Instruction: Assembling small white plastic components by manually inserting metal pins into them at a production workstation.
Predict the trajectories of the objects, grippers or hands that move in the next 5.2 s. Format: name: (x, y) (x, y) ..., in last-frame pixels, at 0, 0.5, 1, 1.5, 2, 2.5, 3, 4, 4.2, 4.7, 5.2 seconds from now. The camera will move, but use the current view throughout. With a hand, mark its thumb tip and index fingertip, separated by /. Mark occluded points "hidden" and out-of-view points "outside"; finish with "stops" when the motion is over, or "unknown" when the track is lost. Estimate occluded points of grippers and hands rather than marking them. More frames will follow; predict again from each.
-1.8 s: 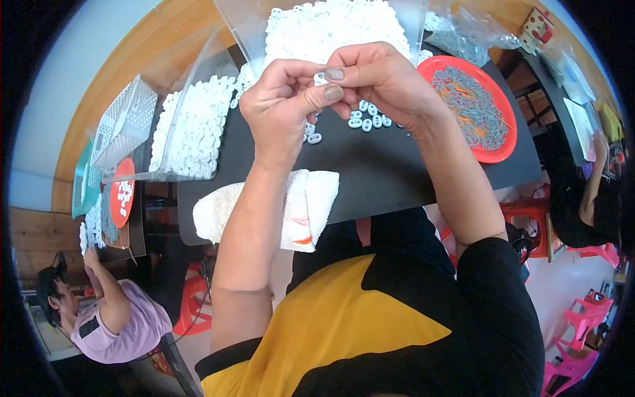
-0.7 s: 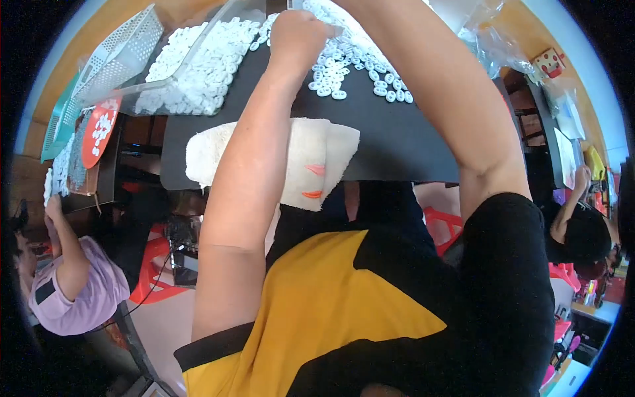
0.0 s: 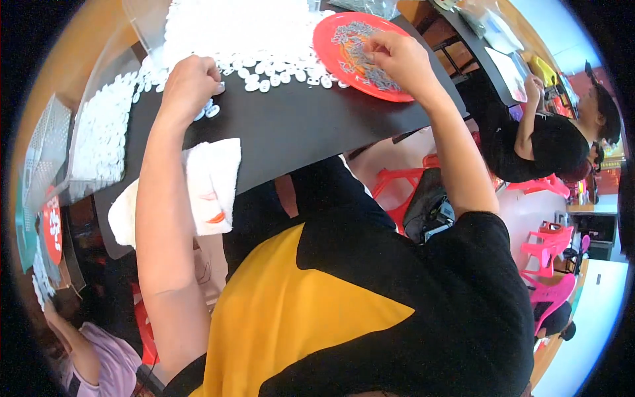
small white plastic insert: hidden hidden hidden hidden (223, 87) (223, 87) (233, 83) hidden hidden (216, 45) hidden
thin metal pin: hidden hidden hidden (340, 39) (234, 45) (201, 37) hidden hidden hidden (222, 40) (219, 38)
left hand: (214, 88)/(211, 83) (217, 89)/(213, 85) (224, 88)/(221, 81) (225, 81)/(221, 79) (228, 45)/(230, 58) (189, 38)/(200, 44) (233, 89)/(225, 86) (228, 60)/(229, 61) (216, 48)/(221, 53) (220, 44)/(224, 42) (215, 51)/(219, 41)
right hand: (373, 55)/(370, 48) (373, 50)/(368, 44) (372, 49)/(372, 44) (346, 40)/(342, 42) (237, 43)/(242, 38) (206, 40)/(204, 37) (236, 5)/(239, 9) (235, 22)/(237, 25) (228, 37)/(229, 35) (226, 35)/(227, 33) (223, 37)/(223, 33)

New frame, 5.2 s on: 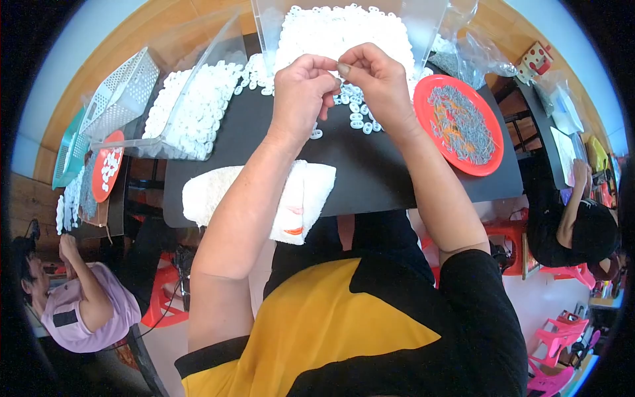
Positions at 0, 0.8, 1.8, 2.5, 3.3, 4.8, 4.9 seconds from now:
left hand: (334, 79)/(339, 71) (330, 64)/(334, 66) (329, 67)/(331, 69) (331, 72)/(331, 74) (325, 69)/(327, 70) (317, 64)/(316, 69) (296, 51)/(298, 54)
right hand: (343, 68)/(343, 65) (344, 64)/(343, 61) (344, 68)/(345, 71) (339, 72)/(342, 76) (339, 70)/(341, 71) (331, 64)/(331, 72) (337, 65)/(334, 72)

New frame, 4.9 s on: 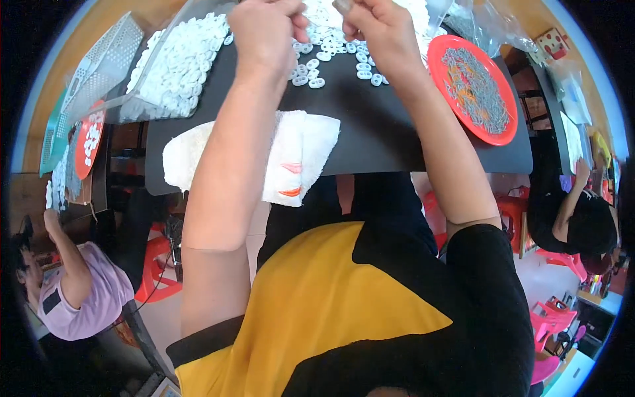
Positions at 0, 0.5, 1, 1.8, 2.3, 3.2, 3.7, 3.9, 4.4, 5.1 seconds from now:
white oval plastic piece: hidden (314, 85) (317, 44) (305, 45) (355, 4) (350, 5) (317, 28) (307, 44) (301, 48) (301, 45)
left hand: outside outside (297, 5)/(300, 6) (310, 6)/(316, 6) (316, 6)/(317, 8) (325, 7)/(328, 5) (304, 5)/(309, 5) (308, 1)/(317, 4) outside/(317, 5) (303, 3)/(312, 3)
right hand: (341, 10)/(338, 18) (321, 84)/(321, 78) (327, 51)/(320, 46) (314, 50)/(310, 44) (365, 0)/(355, 7) (362, 1)/(351, 8) (332, 27)/(327, 30) (317, 45)/(313, 45) (312, 46)/(310, 50) (311, 48)/(306, 39)

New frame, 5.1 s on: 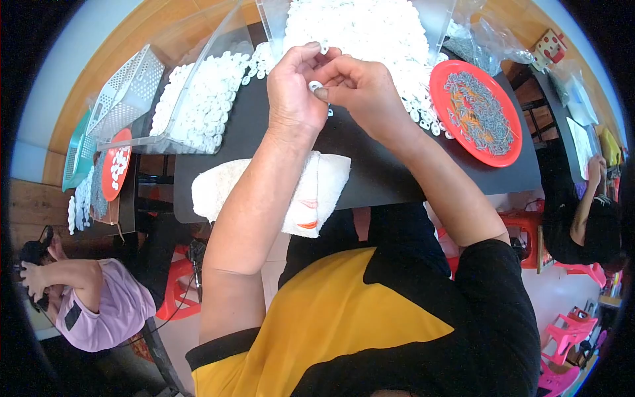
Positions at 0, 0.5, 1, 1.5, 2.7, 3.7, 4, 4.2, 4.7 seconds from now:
white oval plastic piece: (315, 86) (354, 50) (354, 45) (352, 46) (359, 57) (356, 64) (356, 66) (357, 49) (351, 50)
left hand: (312, 47)/(320, 45) (321, 48)/(326, 48) (330, 51)/(334, 50) (335, 52)/(338, 52) (369, 67)/(358, 46) (369, 71)/(356, 65) (370, 71)/(359, 61) (359, 56)/(352, 50) (345, 54)/(349, 59)
right hand: (323, 89)/(318, 81) (361, 47)/(354, 43) (363, 44)/(354, 39) (360, 46)/(353, 39) (369, 49)/(361, 60) (367, 56)/(365, 72) (366, 59)/(364, 75) (368, 45)/(365, 58) (359, 48)/(351, 47)

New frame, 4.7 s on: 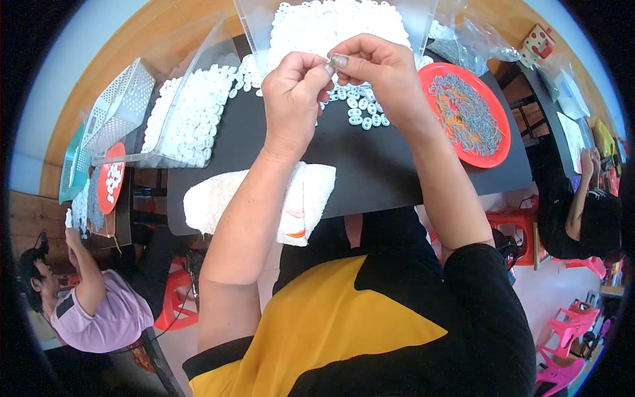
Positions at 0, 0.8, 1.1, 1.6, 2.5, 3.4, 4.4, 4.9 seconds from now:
left hand: (325, 65)/(329, 69) (311, 63)/(316, 72) (317, 64)/(322, 73) (325, 66)/(327, 74) (323, 65)/(322, 75) (313, 64)/(317, 70) (316, 63)/(322, 69) (318, 61)/(323, 67)
right hand: (338, 58)/(331, 58) (353, 49)/(347, 48) (345, 57)/(338, 54) (339, 66)/(339, 65) (339, 60)/(339, 60) (343, 57)/(338, 52) (342, 55)/(332, 43) (338, 56)/(328, 50)

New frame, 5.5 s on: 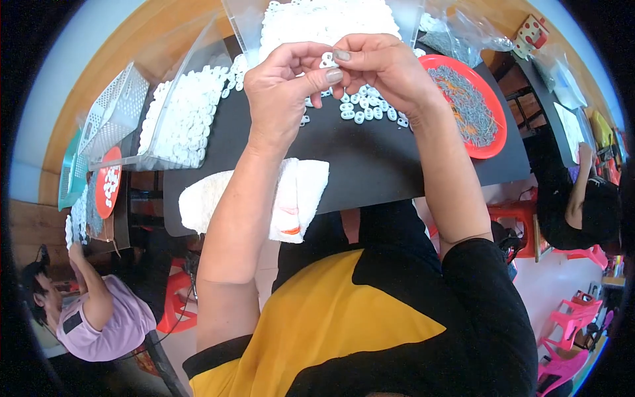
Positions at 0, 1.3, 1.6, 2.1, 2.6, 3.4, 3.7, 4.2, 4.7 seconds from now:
left hand: (334, 68)/(330, 50) (338, 76)/(329, 63) (330, 80)/(319, 67) (286, 72)/(284, 66) (284, 60)/(285, 63) (279, 58)/(284, 63) (279, 58)/(284, 63) (282, 55)/(286, 62) (285, 59)/(291, 65)
right hand: (339, 53)/(333, 66) (336, 61)/(332, 79) (335, 68)/(336, 82) (305, 75)/(315, 82) (300, 54)/(305, 63) (293, 65)/(298, 62) (291, 66)/(293, 60) (286, 61)/(292, 55) (320, 59)/(324, 59)

